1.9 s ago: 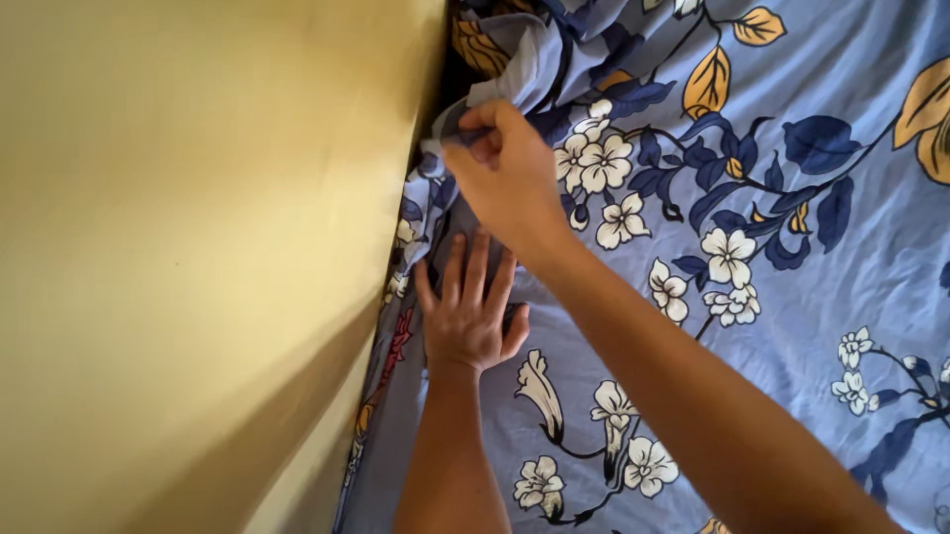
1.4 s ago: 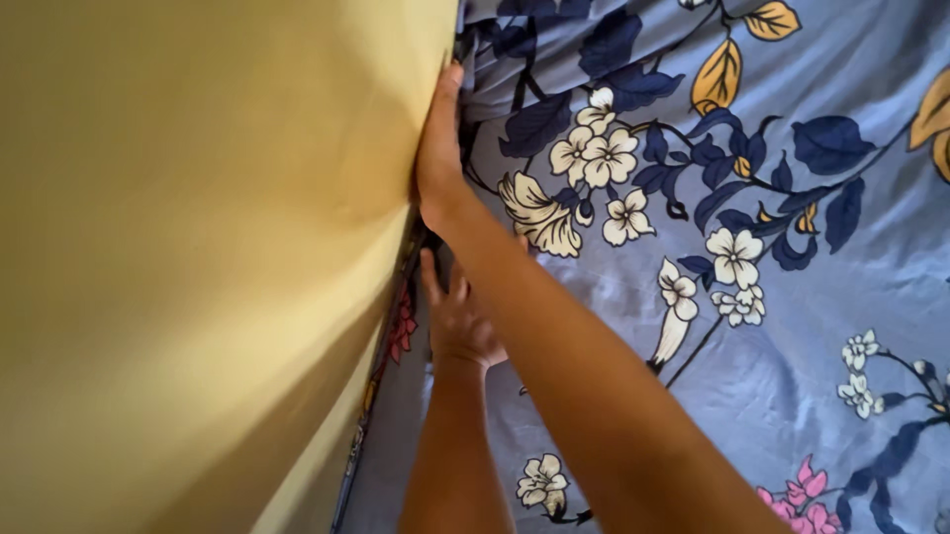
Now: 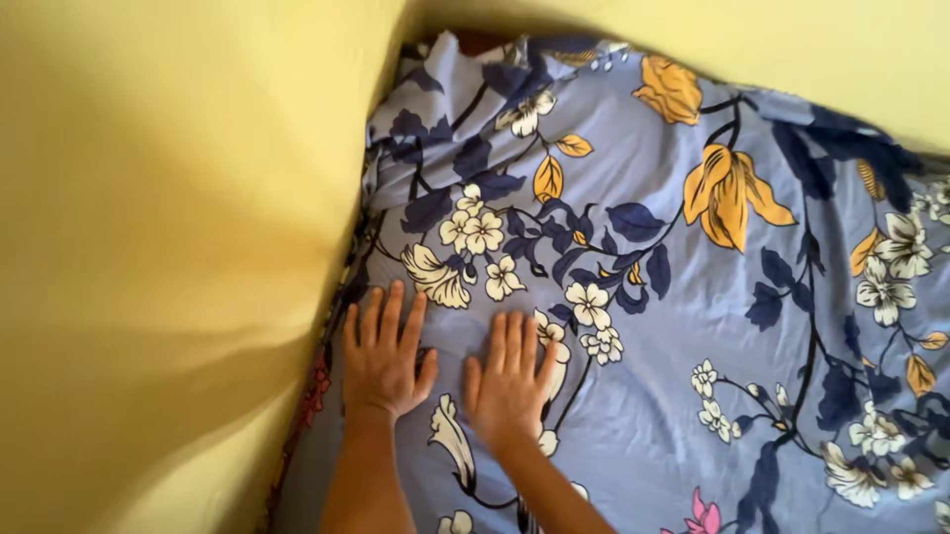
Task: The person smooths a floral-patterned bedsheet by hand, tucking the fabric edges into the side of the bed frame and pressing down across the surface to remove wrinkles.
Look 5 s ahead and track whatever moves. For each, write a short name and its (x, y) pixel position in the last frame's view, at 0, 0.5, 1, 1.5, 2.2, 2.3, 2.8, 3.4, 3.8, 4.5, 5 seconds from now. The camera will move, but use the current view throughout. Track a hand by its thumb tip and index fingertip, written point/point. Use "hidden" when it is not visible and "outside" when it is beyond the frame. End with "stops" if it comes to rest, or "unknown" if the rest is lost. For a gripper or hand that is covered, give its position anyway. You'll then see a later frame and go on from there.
blue floral bedsheet: (668, 304) (670, 456) (686, 468) (665, 454) (619, 398) (622, 391) (619, 426) (649, 482) (673, 440) (640, 320) (636, 306)
left hand: (433, 351)/(422, 295) (434, 347)/(420, 299) (398, 355)/(361, 305) (345, 447)/(300, 424) (338, 458)/(301, 435) (338, 455)/(301, 433) (344, 447)/(298, 428) (365, 442)/(335, 400) (406, 356)/(389, 310) (457, 215)/(431, 170) (457, 202)/(418, 159)
right hand: (475, 362)/(506, 319) (397, 441)/(445, 408) (399, 446)/(446, 416) (405, 437)/(446, 412) (333, 332)/(288, 327) (339, 324)/(285, 319) (393, 410)/(420, 383) (398, 438)/(445, 400) (422, 376)/(465, 340) (476, 203)/(505, 162) (462, 165)/(514, 106)

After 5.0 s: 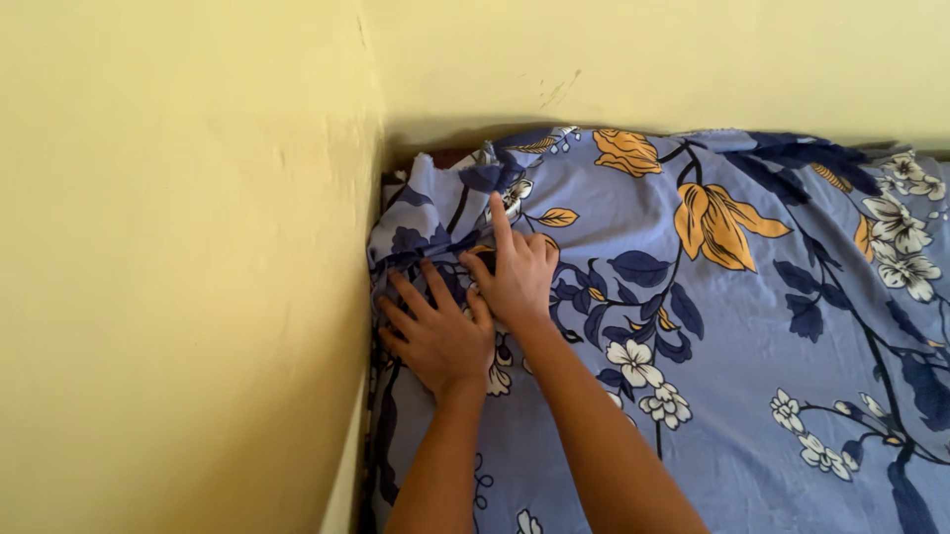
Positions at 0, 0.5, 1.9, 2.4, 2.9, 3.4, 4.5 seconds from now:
blue floral bedsheet: (683, 341) (670, 335) (664, 314) (666, 312) (674, 310) (714, 341) (718, 366)
left hand: (467, 293)/(420, 263) (467, 296)/(422, 265) (446, 211)/(427, 215) (471, 185)/(413, 202) (460, 153)/(405, 176) (440, 268)/(411, 238) (443, 371)/(400, 381)
right hand: (462, 259)/(496, 192) (467, 237)/(461, 184) (409, 164)/(419, 138) (472, 324)/(495, 285) (456, 321)/(478, 269) (467, 312)/(476, 266) (470, 356)/(480, 311)

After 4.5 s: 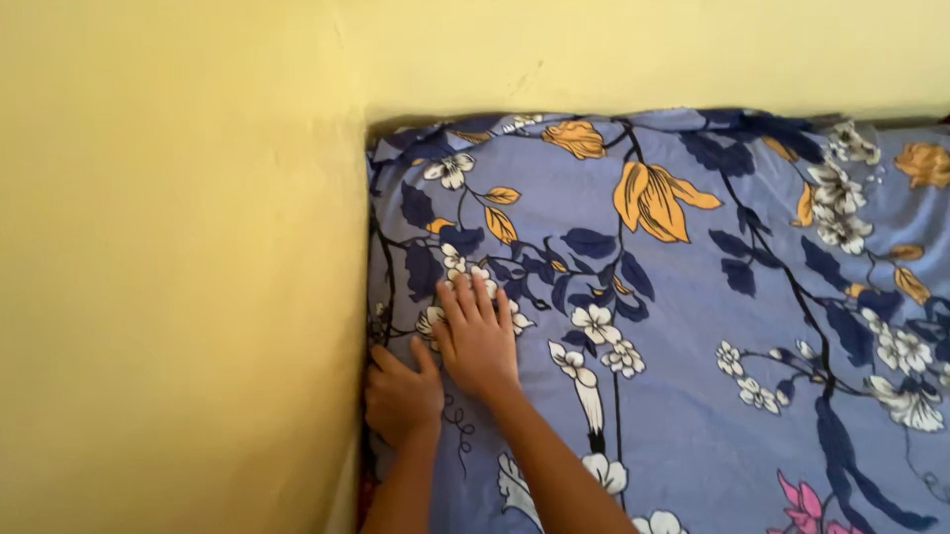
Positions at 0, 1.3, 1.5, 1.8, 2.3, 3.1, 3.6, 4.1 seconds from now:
blue floral bedsheet: (661, 319) (722, 342) (722, 345) (727, 355) (712, 347) (608, 310) (592, 293) (591, 289)
left hand: (415, 340)/(375, 353) (448, 452)/(410, 420) (450, 458)/(412, 426) (448, 463)/(408, 430) (452, 457)/(406, 425) (452, 465)/(402, 426) (453, 474)/(401, 433) (451, 472)/(403, 437)
right hand: (438, 324)/(446, 282) (492, 416)/(507, 370) (491, 411)/(505, 366) (524, 384)/(529, 335) (552, 396)/(532, 354) (554, 267)/(544, 216) (564, 236)/(566, 192) (563, 238)/(567, 193)

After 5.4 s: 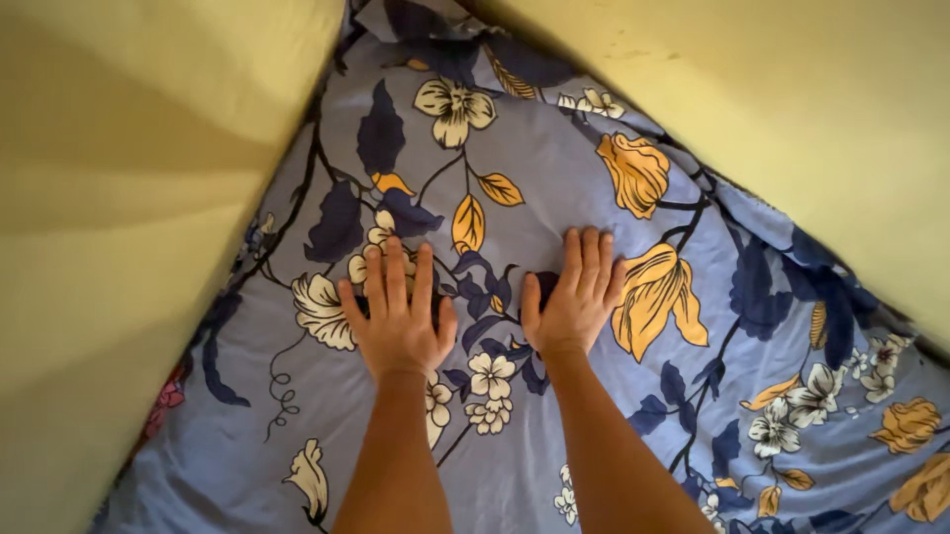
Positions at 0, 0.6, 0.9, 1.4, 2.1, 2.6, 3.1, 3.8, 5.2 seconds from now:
blue floral bedsheet: (534, 319) (549, 320) (544, 316) (535, 315) (533, 313) (532, 295) (522, 299) (517, 287) (520, 290)
right hand: (529, 275)/(576, 229) (582, 250)/(601, 229) (725, 195)/(732, 192) (712, 185)/(710, 189) (638, 167)/(649, 168) (571, 148)/(577, 128) (486, 83)/(523, 90) (442, 116)/(465, 55) (374, 78)/(410, 35)

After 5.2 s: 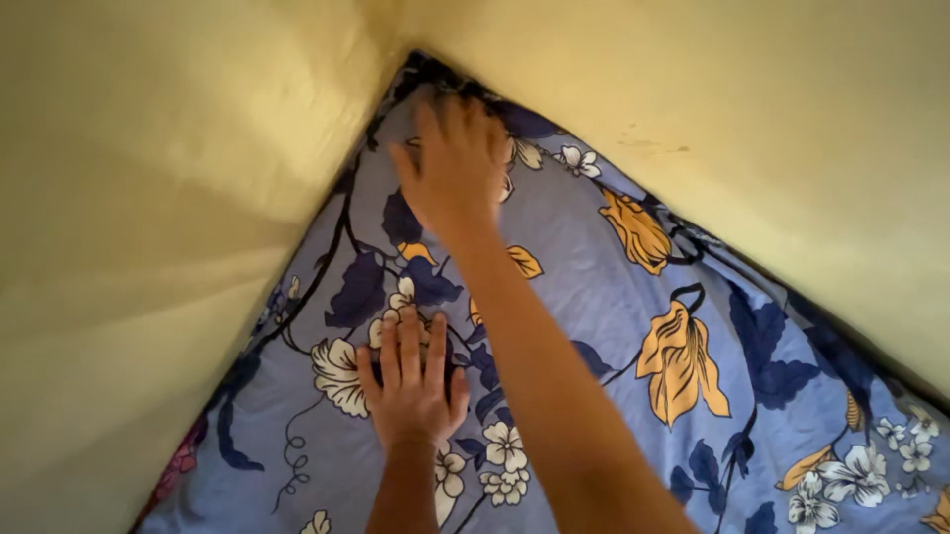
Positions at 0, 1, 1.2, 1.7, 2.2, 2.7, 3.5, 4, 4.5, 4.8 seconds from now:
blue floral bedsheet: (534, 356) (552, 373) (548, 365) (563, 371) (556, 367) (570, 377) (598, 402) (627, 436) (672, 467) (704, 476)
left hand: (451, 368)/(435, 317) (444, 366)/(428, 315) (442, 367)/(425, 315) (445, 362)/(429, 312) (445, 364)/(429, 315) (445, 363)/(429, 314) (441, 361)/(424, 310) (439, 361)/(421, 314) (596, 415)/(590, 368) (772, 475)/(785, 434)
right hand: (397, 152)/(431, 113) (724, 279)/(752, 285) (726, 292)/(738, 312) (751, 302)/(779, 304) (713, 268)/(736, 278) (653, 246)/(653, 232) (619, 504)/(613, 445) (790, 423)/(843, 401) (828, 424)/(894, 429) (835, 431)/(889, 427)

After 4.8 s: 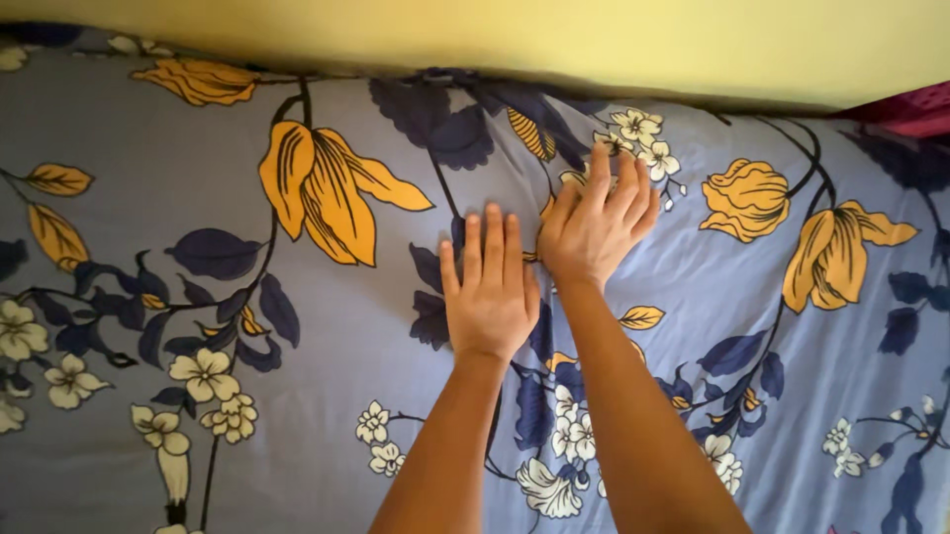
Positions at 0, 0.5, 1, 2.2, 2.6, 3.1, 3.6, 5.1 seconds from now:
blue floral bedsheet: (453, 304) (509, 294) (533, 300) (528, 275) (526, 274) (535, 264) (533, 266) (550, 260)
right hand: (568, 184)/(603, 147) (595, 161)/(620, 136) (684, 125)/(691, 130) (606, 107)/(606, 107) (551, 109)/(562, 125) (569, 110)/(564, 110) (550, 121)/(566, 122) (736, 286)/(806, 239)

